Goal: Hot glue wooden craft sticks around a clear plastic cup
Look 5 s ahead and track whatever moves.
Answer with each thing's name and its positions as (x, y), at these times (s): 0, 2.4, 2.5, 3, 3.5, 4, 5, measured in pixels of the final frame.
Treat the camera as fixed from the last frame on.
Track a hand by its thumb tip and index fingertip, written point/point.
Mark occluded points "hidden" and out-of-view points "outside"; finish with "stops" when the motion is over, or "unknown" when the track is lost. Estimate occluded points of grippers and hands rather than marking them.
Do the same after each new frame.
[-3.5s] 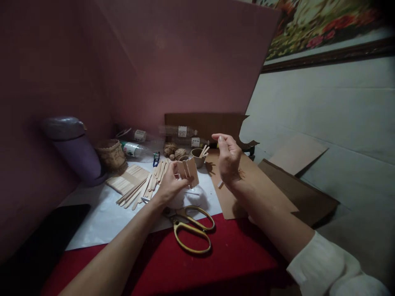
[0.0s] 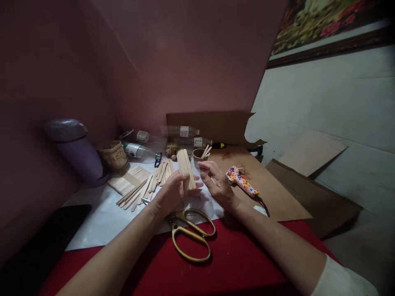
clear plastic cup with craft sticks glued on: (187, 169) (178, 168) (178, 168) (181, 171) (181, 170) (179, 169) (179, 168)
left hand: (190, 174)/(194, 171) (174, 160)/(179, 161) (183, 165)/(179, 162) (181, 163)/(183, 163) unknown
right hand: (201, 173)/(197, 165) (177, 187)/(179, 172) (178, 187)/(179, 175) (180, 188)/(185, 176) (180, 186)/(187, 171) (184, 181)/(183, 168) (185, 181)/(184, 170)

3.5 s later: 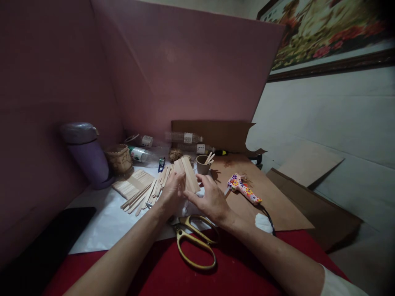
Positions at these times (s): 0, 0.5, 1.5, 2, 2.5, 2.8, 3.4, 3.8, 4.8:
right hand: (185, 191)/(192, 176) (190, 186)/(188, 173) (191, 186)/(189, 175) (191, 187)/(191, 173) (191, 186)/(190, 173) (192, 186)/(191, 172) (195, 185)/(195, 172) (189, 191)/(195, 171) (188, 193)/(194, 169)

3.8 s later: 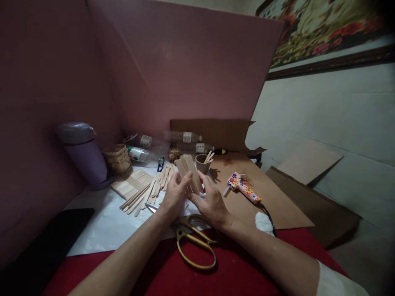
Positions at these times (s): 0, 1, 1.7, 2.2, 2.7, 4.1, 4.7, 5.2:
clear plastic cup with craft sticks glued on: (189, 173) (188, 174) (188, 174) (187, 174) (187, 174) (187, 176) (184, 171) (162, 163)
left hand: (194, 172)/(189, 170) (188, 171)/(189, 172) (197, 174)/(190, 171) (190, 170)/(189, 170) (194, 172)/(189, 170) (180, 167)/(194, 176) (192, 172)/(185, 166) (172, 160)/(168, 160)
right hand: (188, 191)/(194, 170) (188, 192)/(194, 168) (188, 193)/(195, 170) (186, 192)/(193, 174) (188, 192)/(193, 176) (196, 187)/(195, 177) (197, 190)/(195, 175) (200, 182)/(197, 175)

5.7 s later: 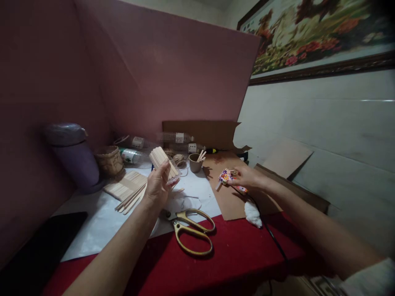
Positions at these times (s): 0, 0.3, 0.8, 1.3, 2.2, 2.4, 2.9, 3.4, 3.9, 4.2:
clear plastic cup with craft sticks glued on: (165, 166) (171, 167) (173, 168) (185, 170) (187, 172) (186, 172) (187, 172) stops
floral hot glue gun: (231, 178) (230, 177) (250, 154) (231, 172) (216, 187) (216, 187) (217, 186) (216, 184) stops
left hand: (170, 161)/(169, 161) (174, 163)/(176, 163) (176, 164)/(179, 166) (181, 166)/(192, 174) (189, 169)/(192, 173) (189, 169)/(191, 173) (188, 169)/(192, 171) (189, 169)/(193, 174) stops
right hand: (227, 179)/(232, 176) (227, 181)/(228, 181) (241, 162)/(249, 164) (224, 186)/(222, 191) (207, 199)/(227, 211) (207, 200)/(226, 211) (208, 198)/(230, 210) (208, 196)/(230, 207) stops

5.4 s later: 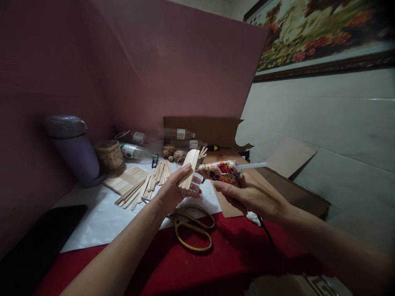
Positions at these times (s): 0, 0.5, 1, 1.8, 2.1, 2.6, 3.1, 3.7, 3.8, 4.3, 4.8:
clear plastic cup with craft sticks glued on: (191, 170) (192, 171) (192, 171) (193, 170) (192, 171) (191, 170) (186, 167) (155, 149) (154, 149) (154, 151) (175, 161)
floral hot glue gun: (223, 172) (224, 171) (224, 170) (226, 166) (227, 165) (231, 161) (235, 169) (239, 179) stops
left hand: (191, 167)/(199, 172) (192, 167)/(200, 172) (192, 167)/(199, 173) (192, 166)/(199, 172) (192, 167)/(199, 172) (190, 167)/(199, 172) (185, 164)/(192, 168) (151, 145)/(161, 149) (149, 145)/(160, 150) (153, 146)/(160, 148) (176, 158)/(181, 161)
right hand: (213, 182)/(232, 199) (214, 180)/(233, 200) (214, 179)/(234, 199) (214, 176)/(234, 194) (215, 175)/(232, 194) (222, 171)/(226, 186) (233, 169)/(233, 169) (203, 178)/(205, 182) (185, 185)/(184, 189) (186, 197)/(180, 196) (191, 156)/(193, 156)

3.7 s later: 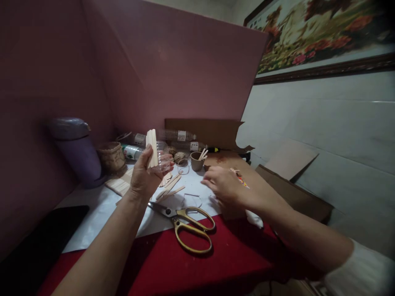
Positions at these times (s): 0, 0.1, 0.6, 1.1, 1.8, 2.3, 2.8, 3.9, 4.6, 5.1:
clear plastic cup with craft sticks glued on: (156, 150) (155, 151) (155, 152) (176, 163) (183, 170) (183, 171) (187, 174) (190, 176) stops
single wooden craft stick: hidden hidden hidden (193, 162) (194, 170) (199, 168) (199, 170) (196, 176) stops
left hand: (152, 147)/(162, 151) (150, 147)/(161, 152) (154, 148)/(161, 150) (176, 159)/(181, 163) (187, 169)/(189, 171) (187, 169)/(191, 170) (191, 171)/(194, 175) (196, 174)/(196, 175) (197, 174)/(197, 175) (198, 177)/(198, 176)
right hand: (204, 180)/(205, 184) (186, 187)/(184, 190) (186, 198)/(180, 197) (192, 158)/(194, 158) (195, 164)/(199, 168) (198, 164)/(201, 164) (201, 158)/(204, 155) (197, 162)/(199, 162) stops

